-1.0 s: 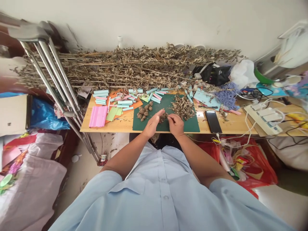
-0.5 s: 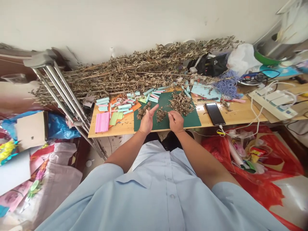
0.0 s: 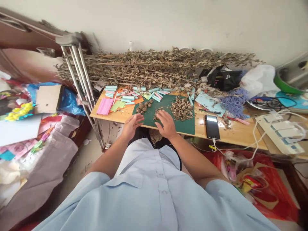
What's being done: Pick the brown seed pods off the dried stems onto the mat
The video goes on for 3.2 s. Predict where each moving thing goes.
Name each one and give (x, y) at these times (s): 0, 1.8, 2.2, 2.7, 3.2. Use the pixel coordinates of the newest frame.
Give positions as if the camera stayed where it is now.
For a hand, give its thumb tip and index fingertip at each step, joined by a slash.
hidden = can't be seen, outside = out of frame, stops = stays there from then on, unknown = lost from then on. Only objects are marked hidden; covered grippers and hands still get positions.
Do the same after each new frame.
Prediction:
left hand: (137, 116)/(141, 116) (144, 121)/(148, 124) (146, 108)/(157, 111) (146, 111)/(157, 114) (150, 112)/(160, 109)
right hand: (155, 124)/(155, 115) (163, 103)/(165, 109) (148, 113)/(149, 115) (144, 120)/(145, 121) (144, 114)/(142, 106)

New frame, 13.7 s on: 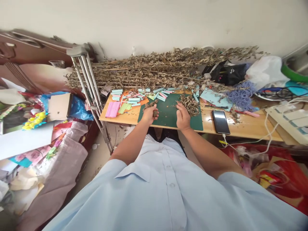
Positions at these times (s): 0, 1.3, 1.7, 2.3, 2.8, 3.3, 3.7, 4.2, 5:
left hand: (156, 104)/(157, 109) (156, 128)/(157, 129) (154, 131)/(154, 132) (153, 126)/(155, 123) (154, 129)/(157, 126) (162, 130)/(163, 120) (166, 127)/(164, 116) (164, 123)/(165, 114) (167, 124)/(166, 116)
right hand: (179, 111)/(176, 106) (165, 127)/(168, 113) (161, 119)/(163, 109) (167, 119)/(165, 112) (165, 124)/(167, 114) (163, 124)/(166, 115) (166, 127)/(170, 117) (167, 131)/(167, 121) (166, 126)/(167, 117)

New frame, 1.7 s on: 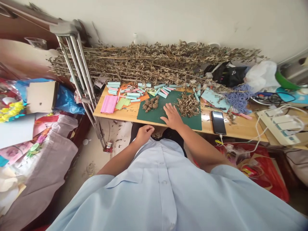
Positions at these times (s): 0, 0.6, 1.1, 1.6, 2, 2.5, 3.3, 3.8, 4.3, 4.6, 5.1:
left hand: (154, 129)/(154, 131) (153, 124)/(155, 121) (154, 127)/(157, 125) (162, 128)/(163, 118) (166, 125)/(164, 114) (165, 122)/(166, 112) (168, 123)/(167, 114) (165, 117)/(166, 118) stops
right hand: (161, 117)/(163, 106) (168, 117)/(166, 109) (165, 122)/(167, 112) (163, 123)/(167, 113) (166, 125)/(170, 115) (167, 130)/(167, 119) (166, 124)/(167, 115) (186, 117)/(189, 111) (185, 111)/(184, 107) (191, 109)/(187, 108) (194, 106)/(191, 105)

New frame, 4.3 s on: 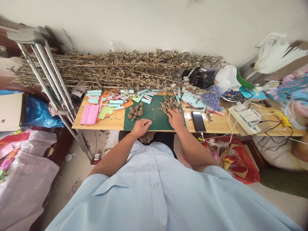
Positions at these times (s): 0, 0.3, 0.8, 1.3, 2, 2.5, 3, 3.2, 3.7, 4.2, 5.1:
small clump of dried leaves: hidden hidden hidden (161, 114) (157, 117) (158, 116) (158, 116) (158, 115) (155, 116) stops
left hand: (151, 123)/(152, 124) (151, 123)/(152, 124) (151, 123)/(152, 124) (150, 122)/(151, 123) (150, 121)/(151, 121) (157, 129)/(162, 122) (157, 128)/(161, 123) (158, 127)/(160, 123) (155, 121)/(152, 121) (154, 122)/(151, 120) (152, 123)/(152, 120)
right hand: (169, 114)/(168, 110) (174, 112)/(171, 112) (176, 109)/(173, 109) (164, 114)/(161, 114) (165, 122)/(164, 122) (164, 123)/(161, 118) (167, 121)/(167, 115) (168, 120)/(168, 115) (155, 123)/(153, 118) (154, 123)/(155, 117) (158, 121)/(159, 116)

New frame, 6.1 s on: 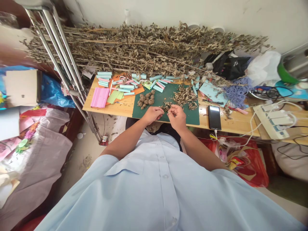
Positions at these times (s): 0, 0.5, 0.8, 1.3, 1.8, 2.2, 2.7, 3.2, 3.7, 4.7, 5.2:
right hand: (168, 112)/(171, 106) (164, 121)/(164, 118) (166, 112)/(167, 107) (169, 113)/(171, 108) (171, 117)/(170, 115) (172, 113)/(171, 107) (171, 109)/(173, 104) (164, 108)/(165, 103) stops

